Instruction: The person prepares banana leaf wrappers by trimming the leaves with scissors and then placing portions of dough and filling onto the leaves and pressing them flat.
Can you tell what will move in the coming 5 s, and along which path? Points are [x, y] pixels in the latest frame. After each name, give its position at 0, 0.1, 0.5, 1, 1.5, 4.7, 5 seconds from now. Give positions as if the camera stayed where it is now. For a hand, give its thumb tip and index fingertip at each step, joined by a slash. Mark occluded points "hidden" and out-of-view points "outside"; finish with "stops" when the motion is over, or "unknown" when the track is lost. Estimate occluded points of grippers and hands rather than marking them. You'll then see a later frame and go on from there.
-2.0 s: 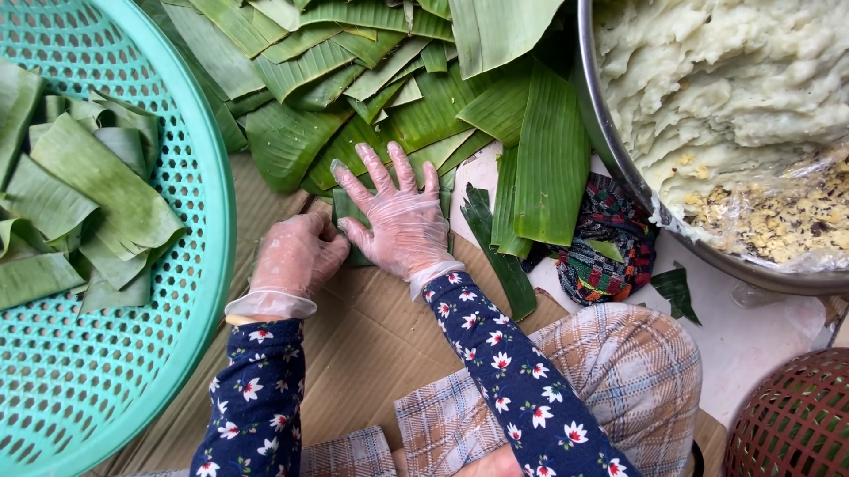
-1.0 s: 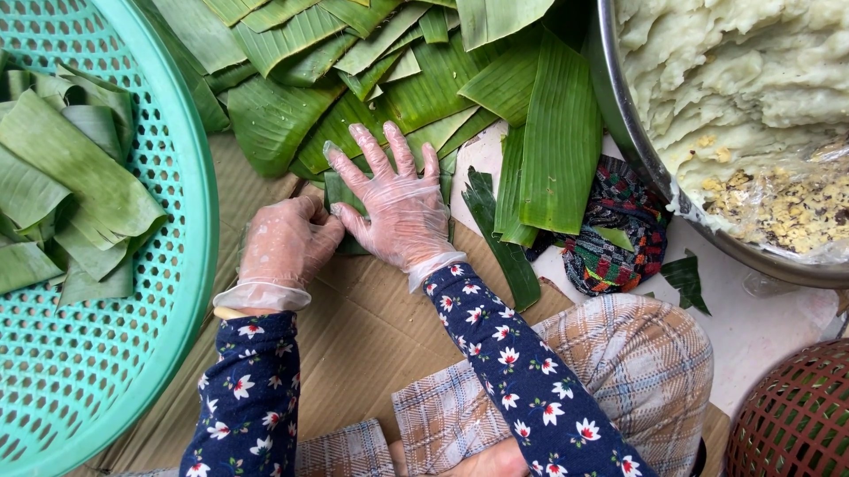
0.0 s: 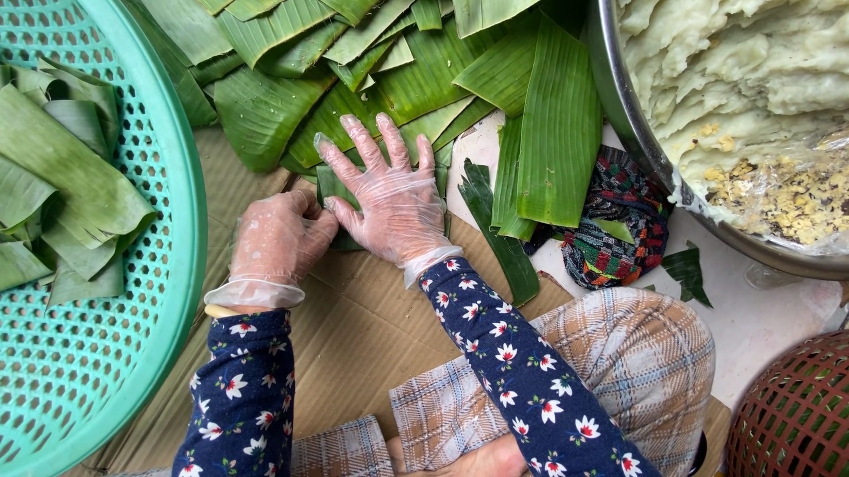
long narrow banana leaf strip: [558, 127] [558, 127] [558, 127] [558, 127] [558, 127] outside outside
left hand: [334, 214]/[317, 225] [334, 212]/[317, 225] [332, 213]/[316, 225] [331, 214]/[317, 225] [339, 212]/[324, 217] [801, 442]/outside outside
right hand: [333, 203]/[319, 144] [333, 203]/[320, 145] [331, 202]/[318, 143] [336, 202]/[323, 145] [369, 244]/[361, 175] outside outside

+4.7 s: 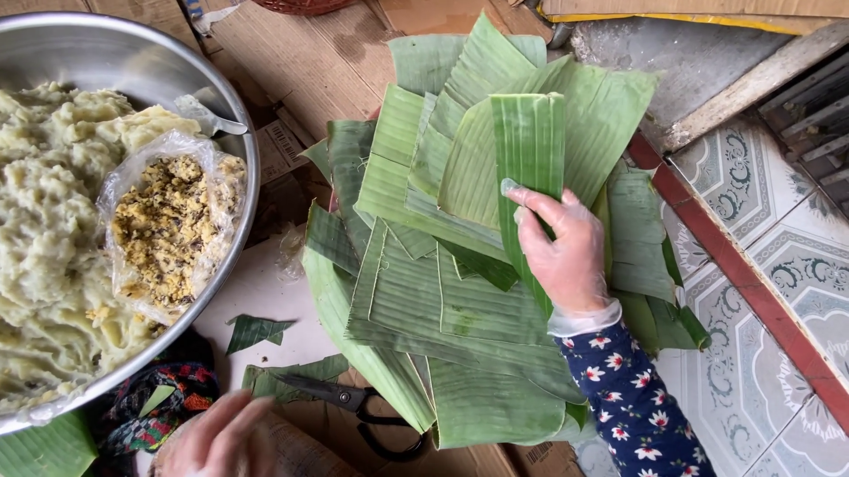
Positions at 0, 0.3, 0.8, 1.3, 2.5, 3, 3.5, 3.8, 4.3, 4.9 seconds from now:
long narrow banana leaf strip: [531, 179] [494, 206] [591, 200] [680, 226] [437, 97] [457, 150] [420, 186] [405, 267] [375, 245] [279, 321]
broad dark green banana leaf: hidden hidden hidden hidden hidden hidden [376, 247] [309, 327] [54, 458] outside
pale rectangular banana leaf strip: hidden hidden hidden hidden hidden hidden hidden hidden [205, 346] outside
banana leaf with brown blotches: hidden hidden hidden hidden hidden hidden hidden hidden [355, 327] [1, 471]
left hand: [268, 400]/[283, 384] [377, 352]/[371, 331] [323, 375]/[324, 383] [282, 386]/[262, 356] [369, 300]/[354, 262] [367, 269]/[377, 244] [417, 280]/[414, 269] [341, 321]/[328, 311] outside outside
right hand: [522, 209]/[508, 198] [487, 274]/[487, 219] [592, 213]/[590, 187] [732, 213]/[759, 170] [519, 224]/[516, 212] [530, 228]/[515, 214] [547, 218]/[547, 219] [494, 260]/[515, 186] [467, 313]/[442, 249] [219, 444]/[166, 365]

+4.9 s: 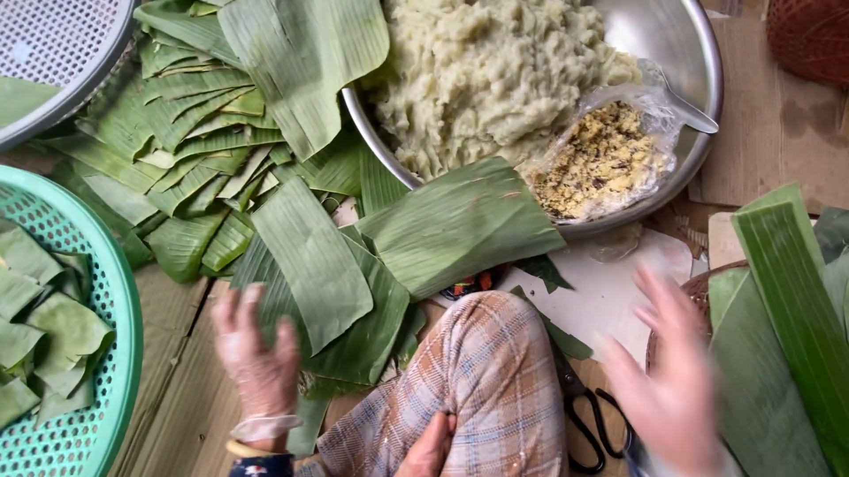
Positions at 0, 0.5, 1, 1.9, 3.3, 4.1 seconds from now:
pale rectangular banana leaf strip: [312, 260] [318, 275] [294, 219] stops
banana leaf with brown blotches: [458, 225] [488, 285] [475, 253] [444, 214] [377, 317] [298, 314]
dark banana leaf with pale flecks: hidden [518, 247] [660, 157] [298, 322] [284, 362] [284, 362]
left hand: [281, 324]/[262, 287] [311, 323]/[316, 305] [334, 343]/[315, 299] [249, 312]/[243, 286] [307, 307]/[325, 260] [295, 303]/[298, 286]
right hand: [606, 347]/[658, 269] [568, 252]/[551, 200] [429, 414]/[424, 388] [383, 275]/[364, 237] [441, 176]/[431, 179] [422, 243]/[410, 233]

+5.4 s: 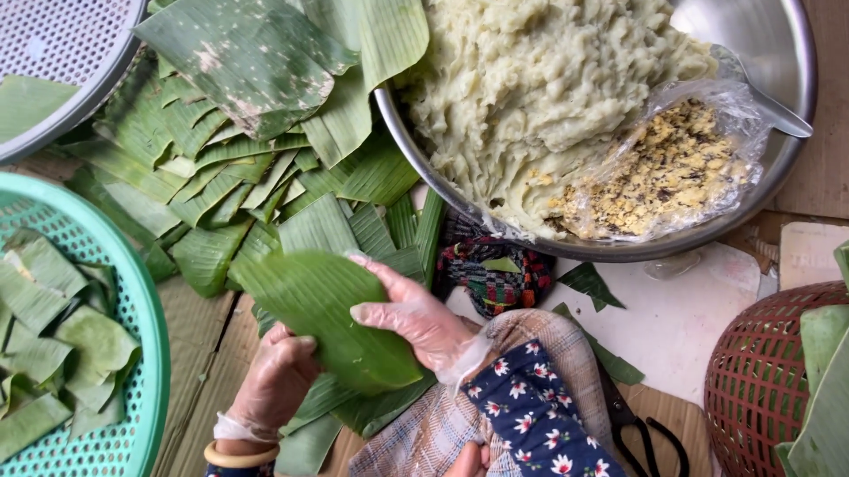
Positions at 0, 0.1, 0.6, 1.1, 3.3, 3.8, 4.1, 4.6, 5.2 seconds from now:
black-handled scissors: [626, 421] [626, 421] [626, 421] hidden [388, 385] [402, 374] [403, 360] [475, 370] [655, 384]
dark banana leaf with pale flecks: [318, 395] [318, 395] [318, 395] [340, 292] hidden hidden [207, 347] [295, 313] [245, 389]
glossy bright green banana leaf piece: [332, 318] [342, 309] [216, 72] stops
left hand: [314, 336]/[322, 320] [321, 337]/[327, 327] [354, 267]/[336, 212] [274, 315]/[254, 288] unknown
right hand: [368, 303]/[376, 250] [366, 312]/[373, 261] [396, 292]/[390, 254] [565, 318]/[565, 298] [393, 386]/[366, 395] [413, 373]/[388, 397] [414, 403]/[390, 377] [481, 356]/[458, 362] [635, 406]/[644, 398]

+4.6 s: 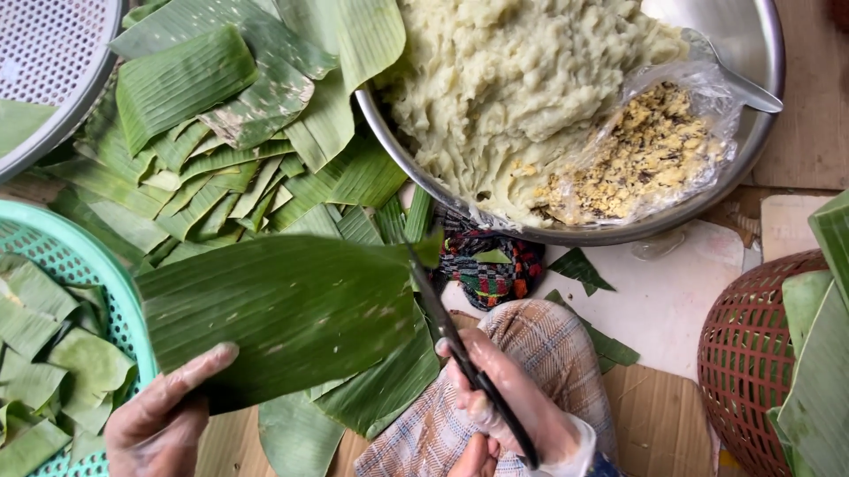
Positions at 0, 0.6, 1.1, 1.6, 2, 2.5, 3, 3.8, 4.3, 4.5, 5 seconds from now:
black-handled scissors: [464, 360] [642, 359] [640, 373] [637, 388] [635, 400] stops
broad dark green banana leaf: [391, 382] [391, 382] [396, 271] [297, 361] [280, 366] [218, 289] stops
pale rectangular banana leaf strip: [316, 224] [316, 224] [316, 224] [355, 278] [379, 313] [364, 320] [347, 308] [308, 329] stops
dark banana leaf with pale flecks: [279, 318] [354, 377] stops
smooth dark green banana leaf: hidden hidden hidden hidden hidden hidden hidden hidden [278, 460] [317, 374] [333, 355]
left hand: [206, 398]/[219, 355] [327, 292]/[362, 268] [319, 230]/[324, 232] [206, 355]/[213, 332] [217, 372]/[245, 373] [199, 319]/[125, 280] [336, 322]/[304, 281] [385, 307]/[404, 298] [184, 452]/[188, 344] [244, 411]/[257, 385] [264, 365]/[281, 340]
right hand: [469, 346]/[448, 354] [625, 382]/[632, 374] [600, 354]/[609, 321] [309, 312]/[312, 310] [372, 264]/[377, 277] [359, 263]/[351, 264] [336, 258]/[323, 266] [635, 373]/[648, 331] [272, 372]/[240, 328] [346, 287]/[355, 263] [302, 331]/[285, 308]

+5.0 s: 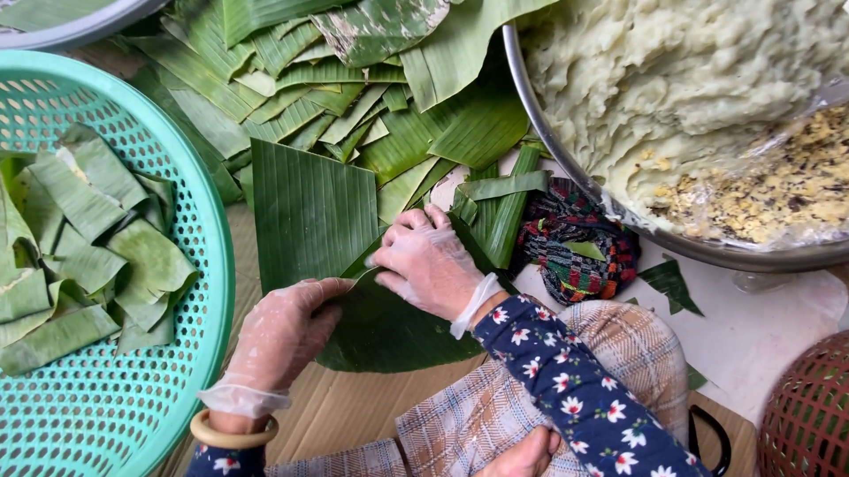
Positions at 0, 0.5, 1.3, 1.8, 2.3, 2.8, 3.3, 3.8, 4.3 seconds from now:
smooth dark green banana leaf: [405, 315] [464, 274] [425, 256] [400, 246] [411, 241] [408, 243] [384, 211] stops
rounded dark banana leaf piece: hidden [151, 412] [278, 351] stops
small lump of pale dough: hidden hidden hidden hidden [605, 186] [516, 238] [406, 263] [406, 248] [418, 244]
left hand: [335, 309]/[353, 287] [167, 372]/[177, 378] [376, 271]/[373, 250] [356, 270]/[347, 255] [361, 267]/[355, 254] [386, 268]/[394, 249] [399, 274]/[391, 249] [410, 269]/[392, 232] [414, 260]/[408, 251]
right hand: [380, 283]/[369, 256] [435, 193]/[438, 189] [601, 165]/[611, 185] [561, 143]/[562, 138] [590, 178]/[584, 180] [519, 246]/[536, 250] [410, 280]/[394, 228] [417, 254]/[413, 220] [433, 243]/[417, 235]

